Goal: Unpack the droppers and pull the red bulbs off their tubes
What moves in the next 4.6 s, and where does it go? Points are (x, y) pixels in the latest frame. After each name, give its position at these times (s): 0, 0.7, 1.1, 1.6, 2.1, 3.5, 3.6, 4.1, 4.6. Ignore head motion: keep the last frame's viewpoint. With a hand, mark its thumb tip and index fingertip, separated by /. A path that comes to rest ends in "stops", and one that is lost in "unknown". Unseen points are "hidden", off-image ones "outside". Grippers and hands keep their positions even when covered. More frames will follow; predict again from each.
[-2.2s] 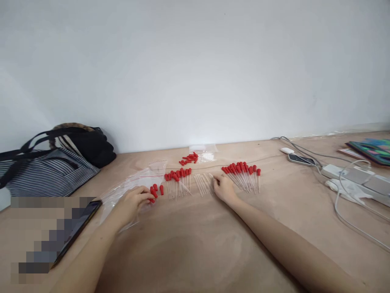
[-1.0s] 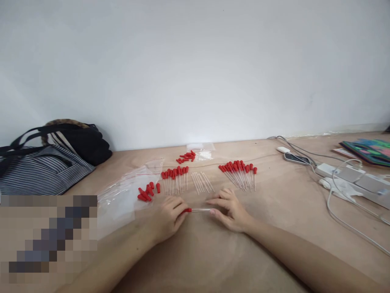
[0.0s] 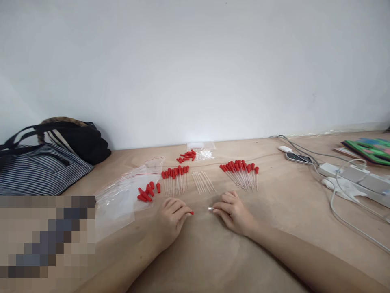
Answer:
red rubber bulb: (191, 212) (146, 190) hidden hidden hidden hidden hidden hidden hidden
clear dropper tube: (211, 209) (210, 177) hidden hidden hidden hidden hidden hidden hidden
red rubber bulb: (188, 168) (188, 168) (188, 168) (188, 168) (186, 177) (178, 198) (165, 189) (138, 189) hidden
clear dropper tube: (188, 180) (188, 180) (188, 180) (191, 182) (196, 185) (216, 189) (217, 182) (213, 176) hidden
left hand: (189, 211)/(192, 214) (147, 190)/(151, 190) (173, 188)/(176, 189) (170, 199)/(174, 200) (173, 200)/(177, 192) (175, 198)/(178, 197) (163, 190)/(166, 190) (133, 188)/(142, 188) (166, 184)/(175, 182)
right hand: (214, 209)/(211, 212) (212, 177)/(208, 180) (209, 178)/(208, 179) (189, 176)/(192, 179) (200, 190)/(202, 193) (219, 192)/(213, 193) (218, 184)/(213, 185) (214, 176)/(211, 180) (218, 190)/(214, 192)

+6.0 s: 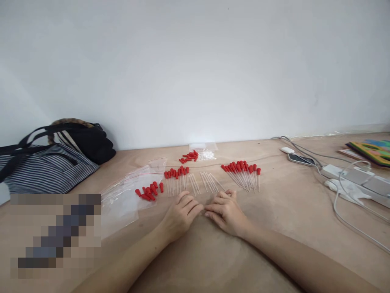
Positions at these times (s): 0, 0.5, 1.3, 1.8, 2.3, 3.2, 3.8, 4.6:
red rubber bulb: hidden (197, 213) (133, 187) hidden hidden hidden hidden hidden
clear dropper tube: (204, 210) (204, 212) (219, 175) (217, 177) hidden hidden hidden hidden
red rubber bulb: hidden hidden hidden hidden hidden (190, 203) (200, 216) (151, 184)
clear dropper tube: hidden hidden hidden hidden hidden (207, 207) (206, 216) (221, 182)
left hand: (199, 210)/(202, 210) (197, 213)/(198, 215) (135, 186)/(136, 188) (147, 183)/(150, 183) (178, 170)/(184, 170) (186, 203)/(190, 206) (199, 217)/(200, 220) (150, 183)/(157, 185)
right hand: (206, 213)/(205, 214) (207, 213)/(208, 216) (223, 179)/(219, 177) (220, 178)/(217, 179) (219, 179)/(217, 183) (213, 193)/(212, 195) (209, 216)/(207, 218) (223, 186)/(219, 183)

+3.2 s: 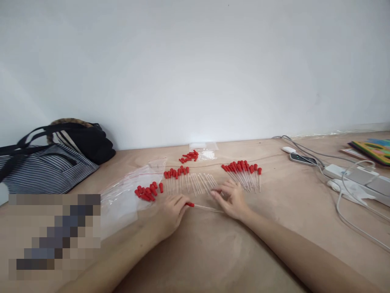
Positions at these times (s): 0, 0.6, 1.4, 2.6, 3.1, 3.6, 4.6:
red rubber bulb: (190, 204) (200, 217) (150, 185) hidden hidden hidden hidden
clear dropper tube: (207, 208) (206, 217) (221, 182) hidden hidden hidden hidden
clear dropper tube: hidden hidden hidden hidden hidden (202, 202) (215, 194)
left hand: (186, 204)/(190, 207) (199, 218)/(200, 221) (149, 183)/(156, 185) (189, 170)/(189, 173) (187, 167)/(189, 172) (181, 200)/(185, 202) (178, 201)/(181, 200)
right hand: (213, 193)/(213, 195) (209, 218)/(207, 219) (223, 186)/(220, 184) (216, 182)/(216, 185) (216, 182)/(216, 185) (216, 187)/(213, 188) (221, 199)/(215, 198)

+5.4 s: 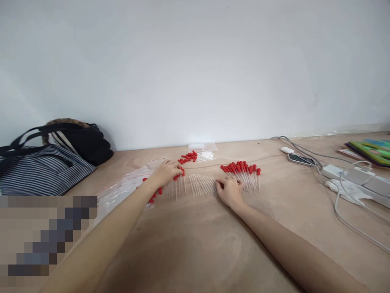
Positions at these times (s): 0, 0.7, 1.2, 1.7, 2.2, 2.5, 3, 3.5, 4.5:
red rubber bulb: hidden hidden (189, 211) (196, 219) (187, 213) (148, 176) hidden hidden hidden
clear dropper tube: hidden hidden (202, 214) (204, 219) (211, 207) (218, 178) (217, 182) hidden hidden
red rubber bulb: hidden hidden hidden hidden hidden hidden hidden (166, 176) (164, 191)
clear dropper tube: hidden hidden hidden hidden hidden hidden hidden (167, 188) (180, 200)
left hand: (178, 173)/(181, 175) (183, 168)/(184, 172) (187, 212)/(191, 215) (196, 221)/(198, 224) (187, 214)/(190, 216) (148, 177)/(152, 178) (156, 173)/(160, 173) (164, 173)/(165, 179) (161, 189)/(166, 192)
right hand: (218, 182)/(215, 185) (217, 180)/(216, 182) (211, 220)/(205, 213) (210, 219)/(208, 220) (219, 208)/(214, 210) (225, 185)/(220, 181) (219, 184)/(217, 184) stops

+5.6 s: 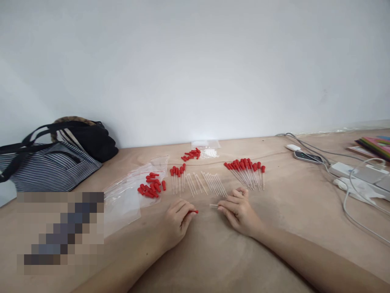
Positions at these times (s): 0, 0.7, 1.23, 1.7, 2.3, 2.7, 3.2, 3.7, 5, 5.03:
red rubber bulb: (196, 212) (143, 182) hidden hidden hidden hidden hidden hidden hidden hidden
clear dropper tube: (214, 206) (223, 179) hidden hidden hidden hidden hidden hidden hidden hidden
red rubber bulb: hidden hidden hidden (179, 162) (197, 210) (203, 215) (182, 199) (156, 170) hidden hidden
clear dropper tube: hidden hidden hidden (187, 176) (208, 210) (209, 214) (216, 203) (224, 178) hidden hidden
left hand: (196, 213)/(197, 217) (145, 177)/(149, 176) (181, 163)/(188, 165) (175, 159)/(181, 161) (193, 211)/(197, 212) (200, 214)/(202, 217) (177, 200)/(183, 200) (159, 170)/(163, 171) (177, 196)/(183, 197) (180, 202)/(186, 203)
right hand: (220, 206)/(216, 209) (226, 180)/(222, 180) (224, 181)/(221, 182) (224, 180)/(221, 182) (212, 214)/(210, 208) (214, 213)/(214, 216) (221, 202)/(219, 207) (227, 180)/(222, 180) (213, 196)/(209, 195) (212, 200)/(208, 199)

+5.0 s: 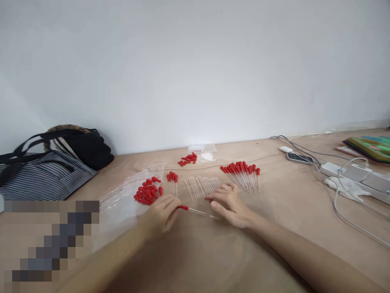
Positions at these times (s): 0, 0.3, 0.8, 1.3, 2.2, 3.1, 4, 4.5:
red rubber bulb: (183, 208) (196, 217) (199, 224) (173, 197) hidden hidden hidden hidden
clear dropper tube: (203, 213) (208, 218) (205, 223) (222, 189) (220, 184) hidden hidden hidden
red rubber bulb: hidden hidden hidden hidden hidden (182, 170) (195, 217) (161, 193)
clear dropper tube: hidden hidden hidden hidden hidden (186, 188) (202, 217) (220, 189)
left hand: (178, 208)/(184, 209) (192, 219)/(195, 221) (195, 224)/(199, 229) (167, 197)/(173, 197) (177, 181)/(174, 184) (186, 178)/(183, 186) (196, 218)/(198, 220) (159, 195)/(163, 194)
right hand: (209, 205)/(205, 204) (212, 218)/(206, 213) (210, 222)/(212, 222) (226, 194)/(219, 191) (222, 184)/(221, 185) (215, 187)/(215, 188) (206, 217)/(207, 219) (224, 193)/(218, 193)

